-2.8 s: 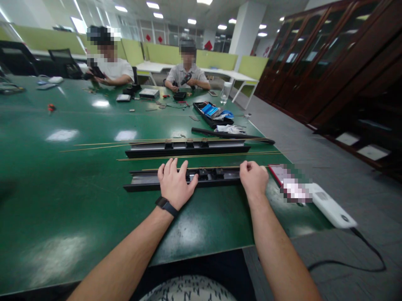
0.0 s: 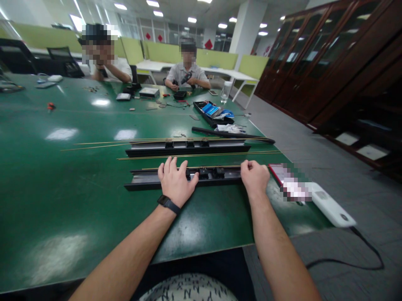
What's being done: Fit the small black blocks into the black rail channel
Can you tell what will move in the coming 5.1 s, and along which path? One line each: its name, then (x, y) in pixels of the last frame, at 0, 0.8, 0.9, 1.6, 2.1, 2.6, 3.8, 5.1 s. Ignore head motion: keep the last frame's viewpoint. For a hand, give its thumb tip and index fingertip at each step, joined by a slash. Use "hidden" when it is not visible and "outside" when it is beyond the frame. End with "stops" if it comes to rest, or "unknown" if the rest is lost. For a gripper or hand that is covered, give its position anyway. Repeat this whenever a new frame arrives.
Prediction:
right hand: (246, 161)/(244, 167) (255, 161)/(253, 165) (254, 161)/(252, 165) (221, 168)/(224, 162) (202, 177)/(201, 167) (206, 175)/(206, 164) (242, 163)/(242, 167) (240, 162)/(239, 164)

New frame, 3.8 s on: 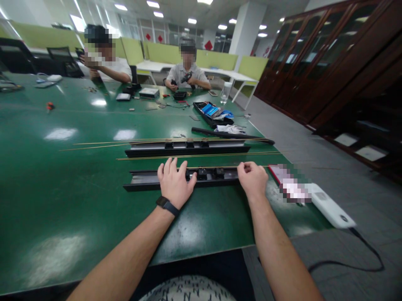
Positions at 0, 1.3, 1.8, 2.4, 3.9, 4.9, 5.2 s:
thin brass rod: (217, 167) (210, 168) (205, 167) (200, 168) (190, 168) (187, 169) (186, 169)
right hand: (242, 164)/(241, 167) (240, 163)/(238, 165) (236, 164)/(234, 168) (235, 164)/(234, 167) stops

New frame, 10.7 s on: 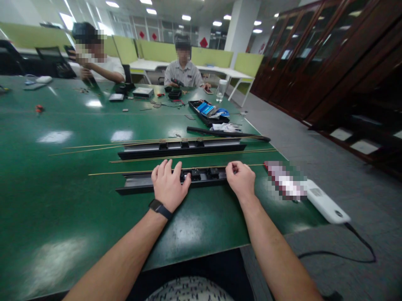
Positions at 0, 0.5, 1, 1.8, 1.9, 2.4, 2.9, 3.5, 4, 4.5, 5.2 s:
thin brass rod: (178, 169) (178, 169) (176, 169) (173, 169) (173, 169) (171, 169) (169, 170) (166, 170) (164, 170) (161, 170) (157, 171)

